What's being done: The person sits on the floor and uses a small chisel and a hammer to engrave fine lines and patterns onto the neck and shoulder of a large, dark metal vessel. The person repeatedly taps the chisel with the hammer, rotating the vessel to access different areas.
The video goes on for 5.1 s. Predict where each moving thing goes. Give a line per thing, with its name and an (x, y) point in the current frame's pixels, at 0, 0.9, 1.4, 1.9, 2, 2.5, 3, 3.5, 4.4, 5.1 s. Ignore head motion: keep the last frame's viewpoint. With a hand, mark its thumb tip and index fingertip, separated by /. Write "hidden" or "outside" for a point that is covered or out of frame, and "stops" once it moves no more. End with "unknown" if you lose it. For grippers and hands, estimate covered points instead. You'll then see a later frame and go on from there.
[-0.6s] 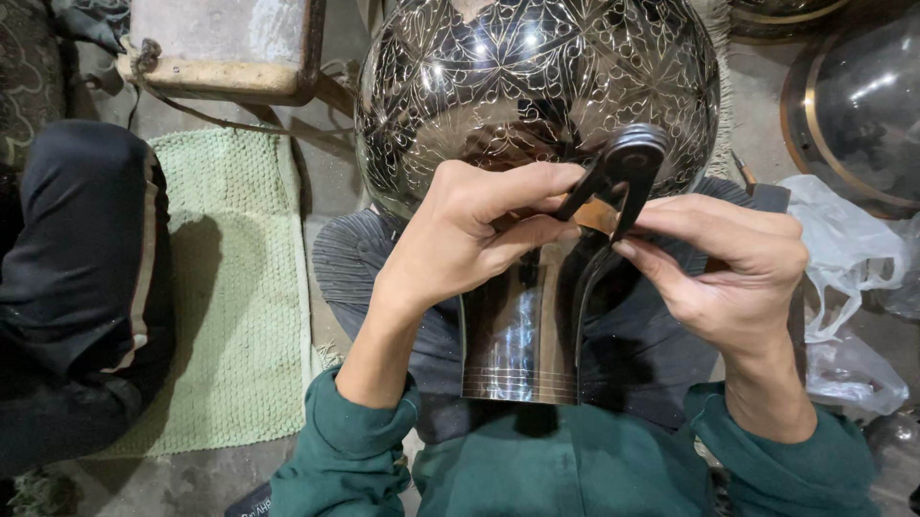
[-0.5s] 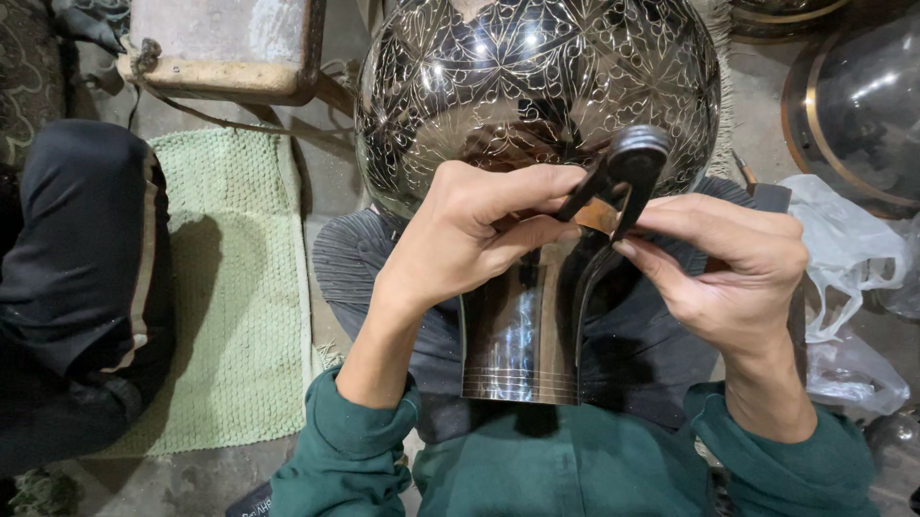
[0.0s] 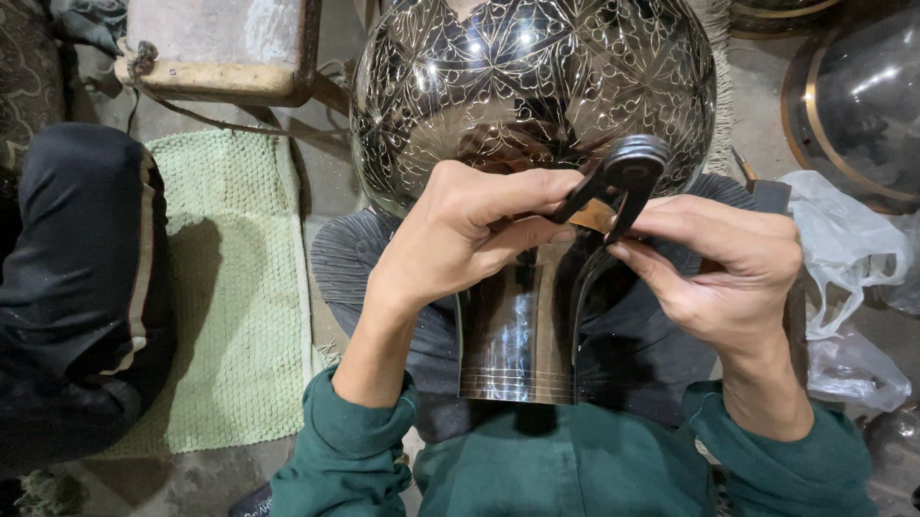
large engraved dark metal vessel: (530, 158) (531, 158) (531, 156) (530, 155) (529, 155) (530, 156) (533, 162) (530, 148) (535, 134) (511, 133)
metal divider compass: (618, 181) (674, 235) (675, 246) (673, 260) (674, 262) (675, 268) (676, 285) (767, 254) (653, 319) hidden
left hand: (559, 230)/(587, 174) (580, 253)/(615, 216) (579, 253)/(621, 216) (579, 258)/(613, 230) (577, 256)/(611, 233) (585, 259)/(615, 234) (586, 256)/(621, 244) (460, 285)/(435, 279) (475, 317)/(525, 304) (451, 320)/(557, 284)
right hand: (614, 239)/(623, 212) (606, 249)/(624, 225) (602, 251)/(624, 226) (608, 248)/(625, 235) (607, 248)/(627, 237) (609, 251)/(627, 238) (614, 251)/(627, 238) (743, 307)/(734, 312) (764, 52)/(696, 17) (810, 172)/(815, 152)

